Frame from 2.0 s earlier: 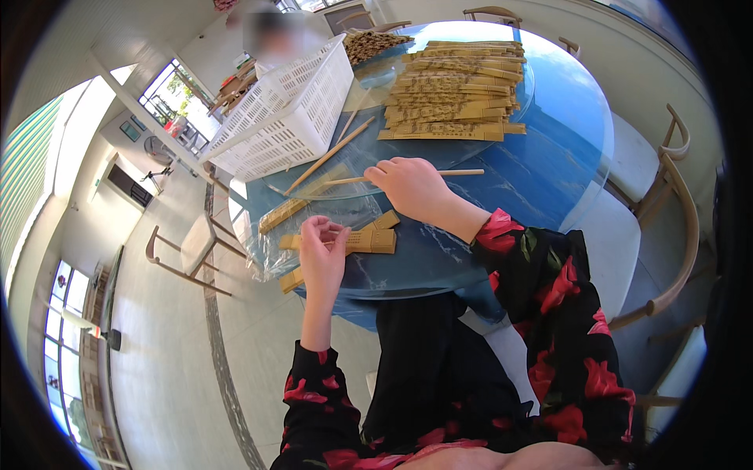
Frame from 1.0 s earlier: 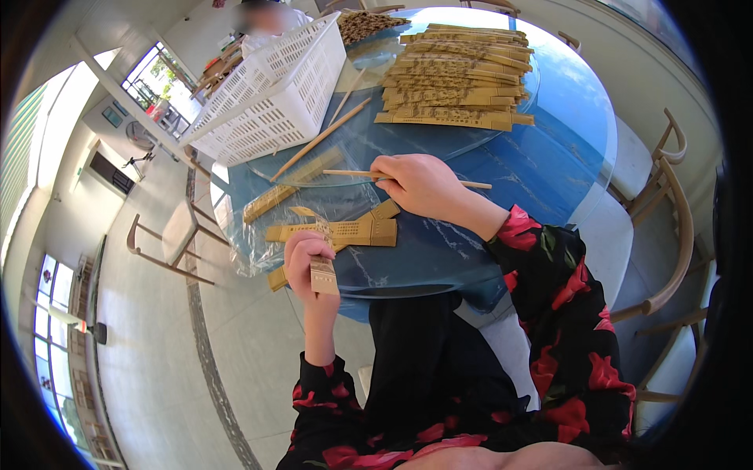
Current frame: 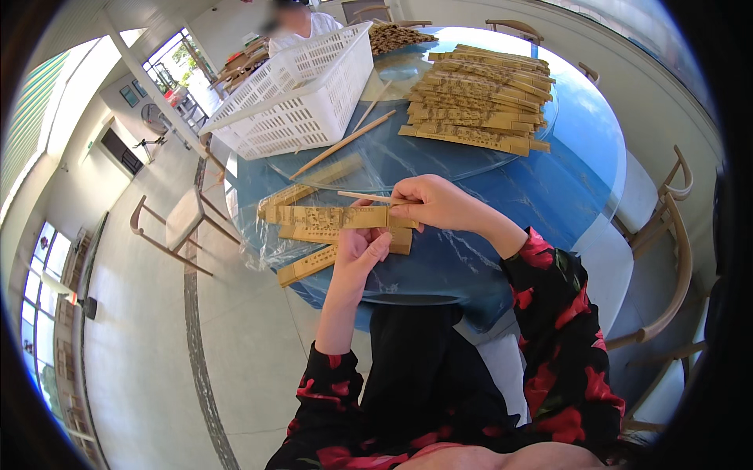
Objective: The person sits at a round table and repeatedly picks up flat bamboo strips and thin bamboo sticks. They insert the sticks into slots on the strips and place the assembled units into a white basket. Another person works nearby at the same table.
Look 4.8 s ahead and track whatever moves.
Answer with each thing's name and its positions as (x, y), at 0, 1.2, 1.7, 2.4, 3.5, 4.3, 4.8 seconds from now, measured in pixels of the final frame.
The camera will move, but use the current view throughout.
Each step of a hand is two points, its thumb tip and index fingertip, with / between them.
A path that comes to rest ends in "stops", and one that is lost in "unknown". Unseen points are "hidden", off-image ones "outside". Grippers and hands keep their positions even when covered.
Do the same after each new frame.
printed brown paper chopstick sleeve: (335, 217) (349, 241) (339, 244) (332, 248) (332, 242) (293, 247) (304, 231)
wooden chopstick: (402, 201) (405, 217) (406, 212) (419, 207) (441, 202) (386, 211) (382, 224)
left hand: (371, 228)/(371, 205) (387, 234)/(384, 218) (395, 237)/(388, 216) (378, 231)/(375, 218) (370, 230)/(363, 214) (317, 239)/(313, 223) (358, 230)/(354, 212)
right hand: (390, 215)/(394, 216) (401, 232)/(404, 239) (402, 225)/(403, 228) (395, 218)/(401, 213) (415, 210)/(411, 208) (416, 203)/(419, 203) (399, 226)/(394, 222)

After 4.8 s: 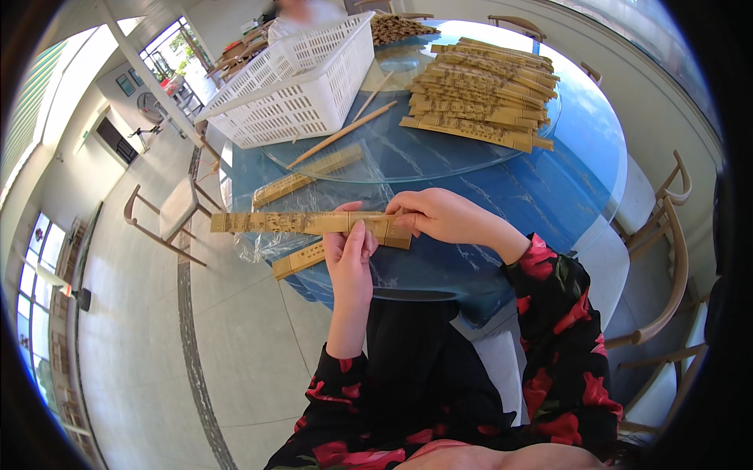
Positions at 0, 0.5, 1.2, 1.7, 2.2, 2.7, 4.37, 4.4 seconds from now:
printed brown paper chopstick sleeve: (301, 222) (320, 220) (311, 222) (322, 225) (330, 219) (319, 221) (308, 219) (308, 219)
wooden chopstick: (341, 133) (341, 133) (341, 133) (341, 133) (354, 132) (355, 131) (422, 194) (422, 194)
left hand: (358, 222)/(354, 203) (356, 222)/(358, 199) (377, 224)/(379, 200) (389, 218)/(389, 202) (398, 210)/(398, 197) (384, 212)/(382, 198) (359, 208)/(361, 193) (358, 207)/(359, 192)
right hand: (400, 219)/(394, 215) (402, 213)/(382, 204) (395, 218)/(393, 215) (421, 174)/(419, 171) (371, 135)/(366, 133) (349, 137)/(349, 138) (404, 200)/(410, 192) (405, 200)/(410, 193)

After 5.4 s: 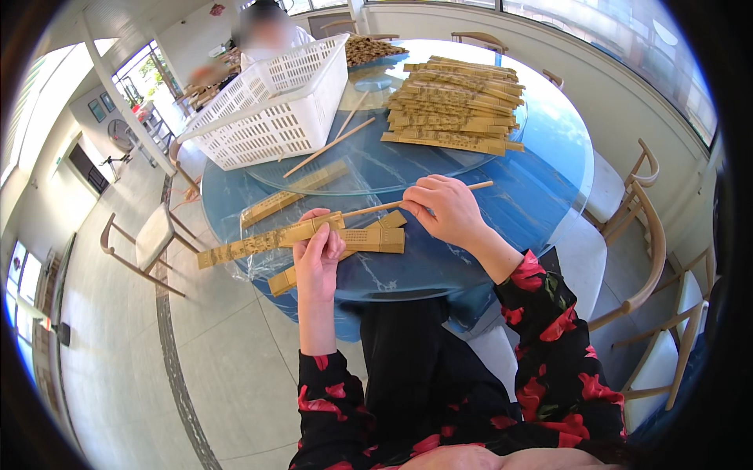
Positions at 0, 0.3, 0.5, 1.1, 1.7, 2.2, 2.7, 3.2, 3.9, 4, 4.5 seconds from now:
printed brown paper chopstick sleeve: (272, 240) (268, 242) (268, 243) (277, 239) (276, 239) (293, 227) (310, 236) (329, 226) (323, 244) (327, 239) (366, 201)
wooden chopstick: (409, 202) (410, 203) (411, 203) (388, 218) (363, 221) (376, 222) hidden hidden hidden hidden hidden
left hand: (323, 226)/(324, 212) (323, 225)/(325, 211) (323, 224)/(324, 211) (348, 230)/(348, 214) (285, 225)/(303, 221) (308, 217)/(320, 218) (234, 243)/(244, 227) (248, 237)/(257, 243) (252, 238)/(261, 245) (258, 235)/(267, 236) (282, 224)/(298, 202)
right hand: (405, 205)/(412, 204) (405, 207)/(411, 205) (404, 210)/(410, 207) (389, 225)/(386, 220) (397, 216)/(397, 211) (394, 222)/(388, 221) (401, 207)/(395, 211) (413, 189)/(388, 200) (392, 227)/(362, 225) (388, 230)/(365, 226) (434, 167)/(427, 170)

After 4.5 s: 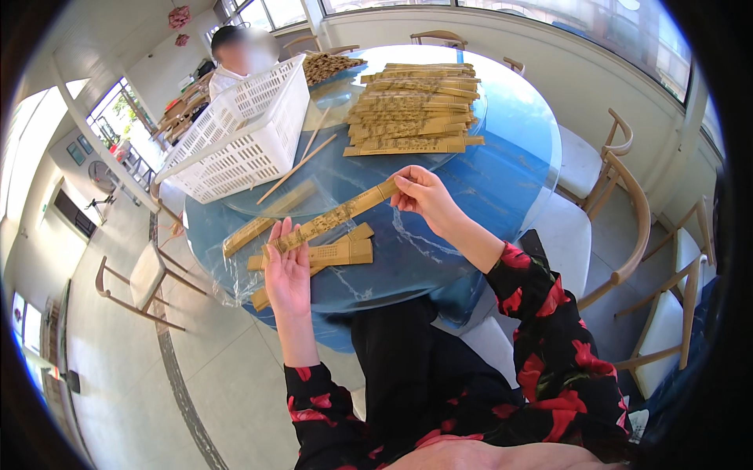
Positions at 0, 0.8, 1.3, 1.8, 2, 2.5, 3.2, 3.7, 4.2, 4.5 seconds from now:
printed brown paper chopstick sleeve: (335, 216) (413, 94) stops
bunch of wooden chopsticks: hidden hidden hidden hidden hidden (239, 130) (237, 131) (210, 77) (287, 185) (299, 179)
left hand: (260, 248)/(273, 226) (281, 244)/(295, 230) (287, 232)/(295, 225) (251, 147)/(246, 146) (255, 152)/(252, 154) (258, 141)/(261, 153) (249, 137)/(247, 146) (203, 99)/(192, 100) (294, 197)/(279, 193) (303, 190)/(289, 184)
right hand: (397, 173)/(391, 178) (447, 92)/(446, 84) (366, 188)/(357, 187) (361, 229)/(347, 226) (373, 255)/(355, 248) (380, 274)/(361, 265) (378, 279)/(364, 274) (373, 252)/(364, 254) (373, 229)/(363, 230) (380, 222)/(370, 222)

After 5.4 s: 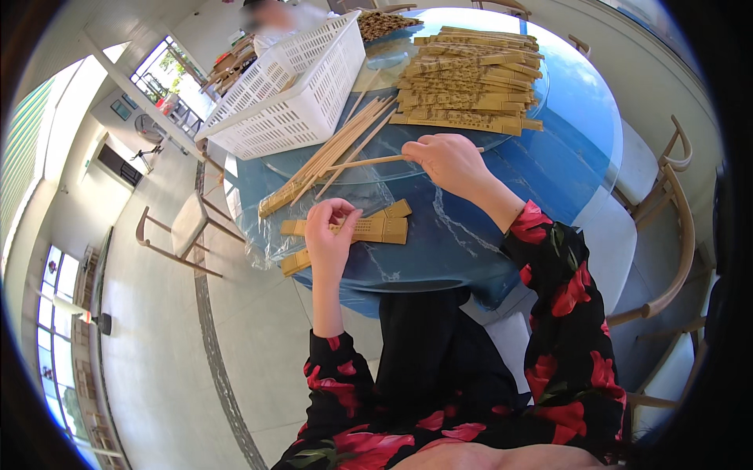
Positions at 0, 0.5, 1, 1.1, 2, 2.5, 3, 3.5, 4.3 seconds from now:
pair of wooden chopsticks: (406, 157) (402, 168) (386, 198) (397, 206) (411, 167) (415, 165) (412, 167) (417, 164) (388, 183)
printed brown paper chopstick sleeve: hidden hidden hidden hidden hidden hidden (351, 220) (321, 215) (351, 215)
small stack of brown paper sleeves: (351, 229) (351, 225) (346, 223) (347, 222) (351, 222) (348, 214) (359, 224) (353, 230) (353, 230)
left hand: (358, 213)/(347, 206) (386, 232)/(378, 213) (378, 231)/(368, 219) (378, 228)/(368, 216) (341, 239)/(343, 214) (336, 225)/(340, 211) (338, 231)/(339, 220) (305, 205)/(306, 201) (381, 211)/(384, 212)
right hand: (415, 158)/(419, 154) (406, 172)/(411, 168) (392, 212)/(398, 199) (394, 221)/(397, 207) (400, 173)/(416, 174) (403, 168)/(417, 171) (402, 170)/(414, 174) (408, 171)/(415, 169) (402, 198)/(401, 209)

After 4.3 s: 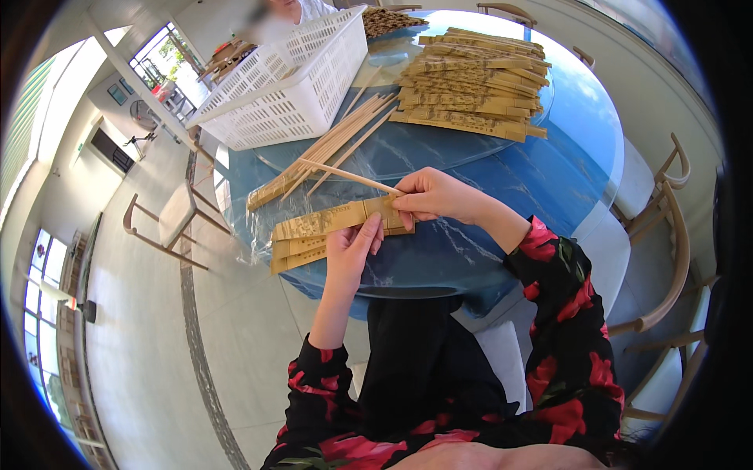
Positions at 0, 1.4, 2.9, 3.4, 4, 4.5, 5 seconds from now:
pair of wooden chopsticks: (379, 186) (376, 193) (407, 186) (404, 195) (388, 206) (376, 206) (364, 201)
printed brown paper chopstick sleeve: (339, 217) (336, 227) (321, 223) (319, 224) (317, 231) (312, 214) (286, 219)
left hand: (370, 214)/(373, 215) (385, 226)/(381, 203) (355, 215)/(351, 192) (355, 215)/(351, 193) (359, 221)/(351, 193) (346, 219)/(336, 192) (326, 218)/(320, 196)
right hand: (392, 202)/(391, 213) (396, 212)/(397, 218) (444, 176)/(438, 186) (443, 181)/(438, 192) (418, 199)/(413, 200) (397, 206)/(394, 204) (405, 195)/(410, 199)

